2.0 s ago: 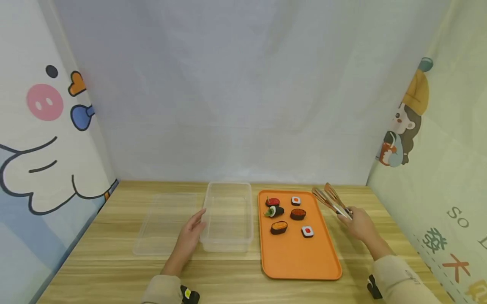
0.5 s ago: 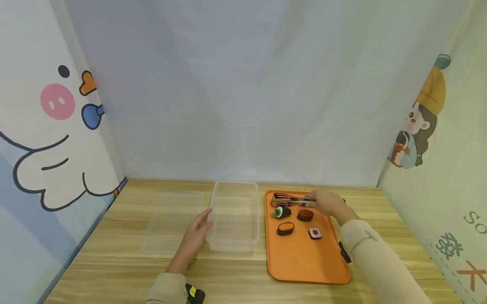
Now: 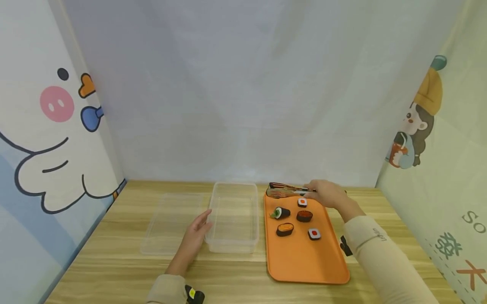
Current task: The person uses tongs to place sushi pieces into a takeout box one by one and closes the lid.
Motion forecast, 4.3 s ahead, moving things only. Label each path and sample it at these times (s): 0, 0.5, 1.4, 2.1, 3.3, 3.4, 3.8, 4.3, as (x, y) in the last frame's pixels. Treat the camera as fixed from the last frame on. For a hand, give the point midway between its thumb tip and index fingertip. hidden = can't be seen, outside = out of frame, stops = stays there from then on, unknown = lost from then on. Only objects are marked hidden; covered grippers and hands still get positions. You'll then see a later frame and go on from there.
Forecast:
metal tongs: (294, 190) (270, 185) (247, 188) (271, 184) (325, 200) (323, 200) (317, 199) (301, 188)
red-topped sushi with green sprig: (277, 191) (251, 184) (229, 189) (229, 200) stops
square maki with orange center: (302, 202) (302, 202) (302, 202) (302, 202) (302, 202) (302, 201) (296, 199) (279, 187)
right hand: (297, 189) (275, 184) (250, 186) (274, 183) (323, 200) (322, 200) (318, 196) (302, 187)

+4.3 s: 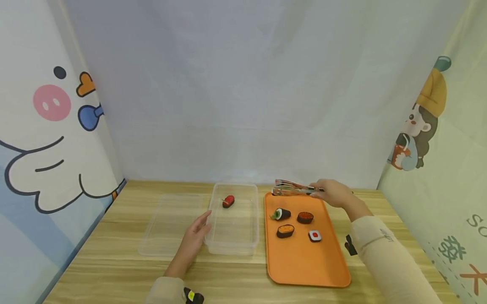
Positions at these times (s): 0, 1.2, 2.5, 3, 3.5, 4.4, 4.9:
metal tongs: (301, 189) (279, 188) (303, 210) (300, 198) (277, 193) (249, 200) (249, 201)
square maki with orange center: (279, 188) (240, 201) stops
cone hand roll with greens: (282, 214) (282, 214) (282, 213) (276, 200) (254, 196) (227, 203) (226, 208)
right hand: (303, 188) (281, 187) (304, 206) (302, 197) (282, 191) (253, 197) (252, 199)

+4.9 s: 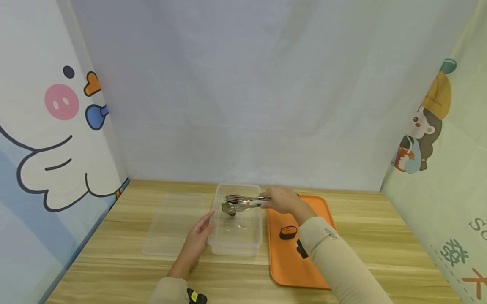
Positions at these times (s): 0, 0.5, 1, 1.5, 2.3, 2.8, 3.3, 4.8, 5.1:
metal tongs: (252, 202) (259, 197) (289, 197) (319, 207) (330, 216) (310, 200) (275, 195) (295, 197) (309, 209)
dark red roe gunkan sushi: (308, 219) (308, 219) (308, 219) (308, 219) (307, 217) (285, 202) (252, 198) (247, 207) (247, 207)
right hand: (256, 199) (263, 193) (292, 195) (320, 206) (330, 214) (312, 199) (279, 194) (298, 196) (313, 207)

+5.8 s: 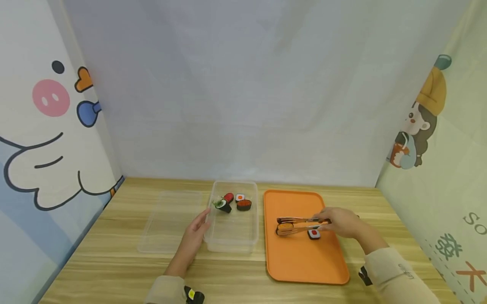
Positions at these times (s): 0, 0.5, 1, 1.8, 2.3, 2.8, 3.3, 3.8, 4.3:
metal tongs: (306, 224) (303, 221) (278, 204) (245, 210) (248, 208) (270, 201) (306, 211) (335, 227) (338, 232)
orange-topped gunkan sushi: (285, 228) (281, 223) (255, 206) (224, 215) (220, 227) stops
right hand: (308, 220) (306, 217) (284, 205) (250, 206) (254, 206) (277, 201) (309, 209) (335, 225) (339, 229)

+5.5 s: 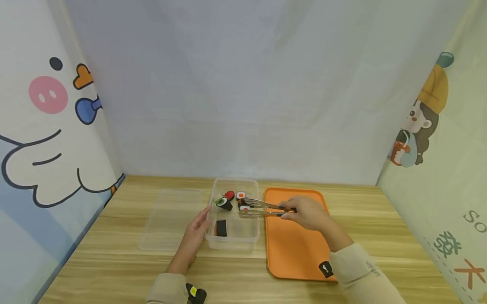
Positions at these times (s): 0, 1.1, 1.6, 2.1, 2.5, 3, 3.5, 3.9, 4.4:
metal tongs: (271, 209) (287, 207) (321, 204) (346, 205) (347, 210) (348, 218) (348, 218) (348, 220) (350, 223)
right hand: (276, 208) (289, 207) (319, 208) (341, 208) (341, 212) (341, 215) (341, 216) (340, 215) (301, 194)

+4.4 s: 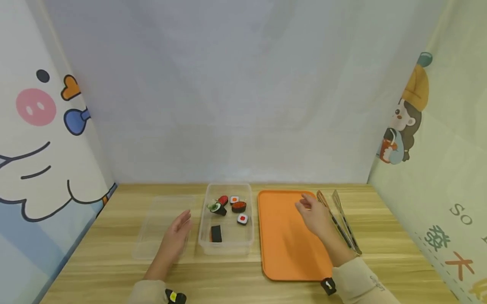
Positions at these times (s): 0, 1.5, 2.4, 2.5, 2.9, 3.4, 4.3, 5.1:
clear plastic lid: (166, 226) (165, 228) (150, 234) (151, 228) (176, 217) (220, 212) (243, 185) (240, 191)
left hand: (191, 211) (146, 222) (133, 220) (135, 215) (158, 204) (197, 196) (213, 187) (210, 190)
right hand: (293, 195) (176, 224) (179, 221) (181, 218) (204, 202) (240, 194) (263, 187) (259, 190)

